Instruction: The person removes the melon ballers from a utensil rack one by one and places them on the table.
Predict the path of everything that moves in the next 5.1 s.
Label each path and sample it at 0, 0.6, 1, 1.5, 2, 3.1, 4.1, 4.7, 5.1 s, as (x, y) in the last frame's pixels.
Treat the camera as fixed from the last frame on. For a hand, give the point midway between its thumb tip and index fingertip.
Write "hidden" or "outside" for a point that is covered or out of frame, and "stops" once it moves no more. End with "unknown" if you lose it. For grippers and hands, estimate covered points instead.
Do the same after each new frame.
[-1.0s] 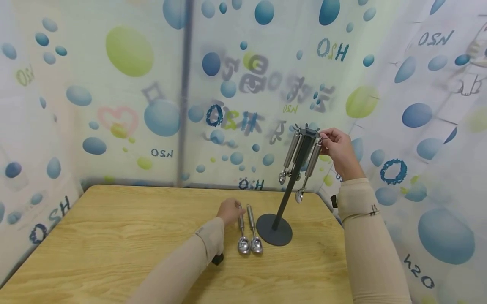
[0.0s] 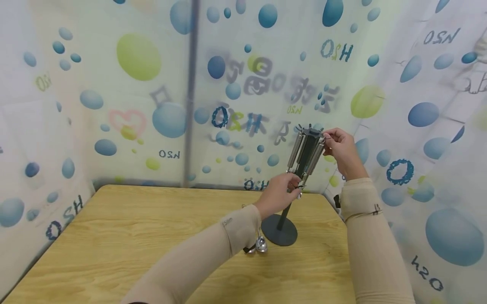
large steel melon baller scoop: (311, 167) (314, 168) (314, 169) (316, 170) (317, 174) (312, 178) (296, 187) (290, 190) (283, 193)
left hand: (297, 185) (309, 170) (314, 166) (318, 161) (319, 163) (317, 167) (301, 171) (295, 175) (288, 177)

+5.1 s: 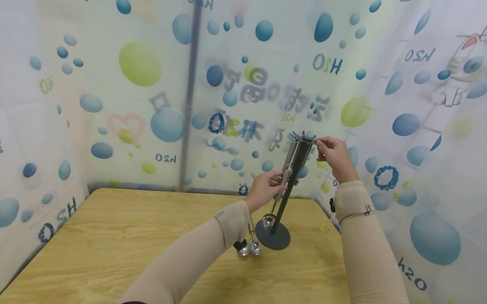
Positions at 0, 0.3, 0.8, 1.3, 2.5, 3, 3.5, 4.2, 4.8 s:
large steel melon baller scoop: (278, 195) (273, 196) (266, 199) (261, 202) (247, 211) (243, 212) (239, 215) (234, 218) (230, 223)
left hand: (282, 180) (278, 182) (271, 184) (265, 187) (249, 195) (244, 197) (239, 197) (234, 201) (230, 203)

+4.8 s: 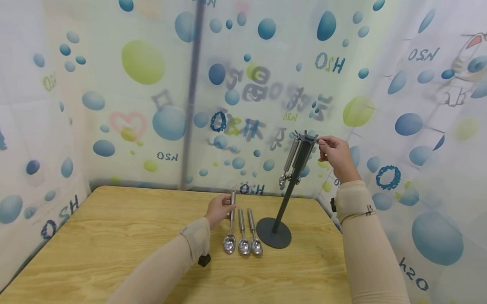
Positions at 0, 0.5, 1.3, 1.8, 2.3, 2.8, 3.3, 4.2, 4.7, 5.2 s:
large steel melon baller scoop: (231, 221) (230, 222) (229, 222) (231, 222) (231, 222) (228, 222) (234, 232) stops
left hand: (231, 202) (227, 205) (227, 209) (228, 211) (227, 216) (224, 217) (222, 214) (241, 194) (251, 187) (259, 183)

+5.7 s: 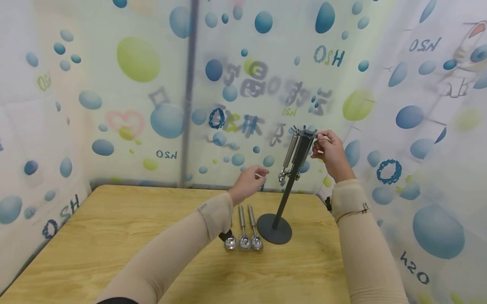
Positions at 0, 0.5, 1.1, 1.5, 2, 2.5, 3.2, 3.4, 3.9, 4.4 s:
left hand: (264, 175) (273, 165) (279, 156) (283, 157) (284, 157) (289, 157) (286, 151) stops

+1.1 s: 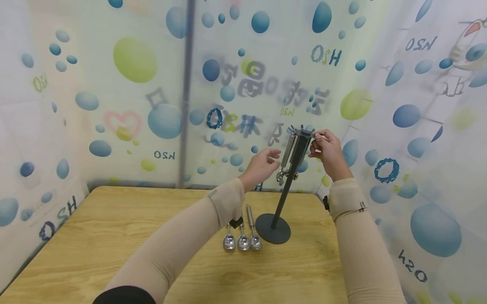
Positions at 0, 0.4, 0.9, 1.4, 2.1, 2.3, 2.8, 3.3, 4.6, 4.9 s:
small steel melon baller: (286, 158) (286, 158) (287, 157) (288, 157) (284, 158) (283, 158) (283, 158) (282, 158) (279, 156) (276, 156)
left hand: (277, 156) (281, 156) (282, 157) (287, 156) (283, 150) (283, 151) (283, 151) (283, 150) (279, 148) (276, 149)

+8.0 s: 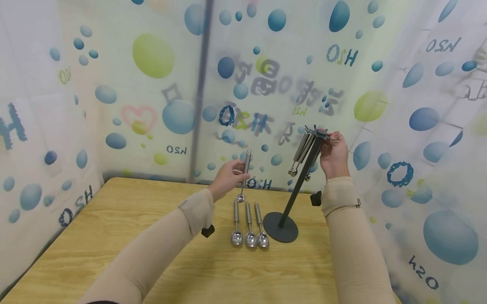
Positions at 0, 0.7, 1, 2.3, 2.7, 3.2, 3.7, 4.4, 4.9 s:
small steel melon baller: (245, 175) (239, 179) (238, 180) (227, 192) (226, 196) (224, 205) (223, 213) (223, 219) (222, 221)
left hand: (246, 170) (240, 175) (239, 176) (228, 188) (227, 192) (224, 198) (222, 204) (221, 212) (221, 215)

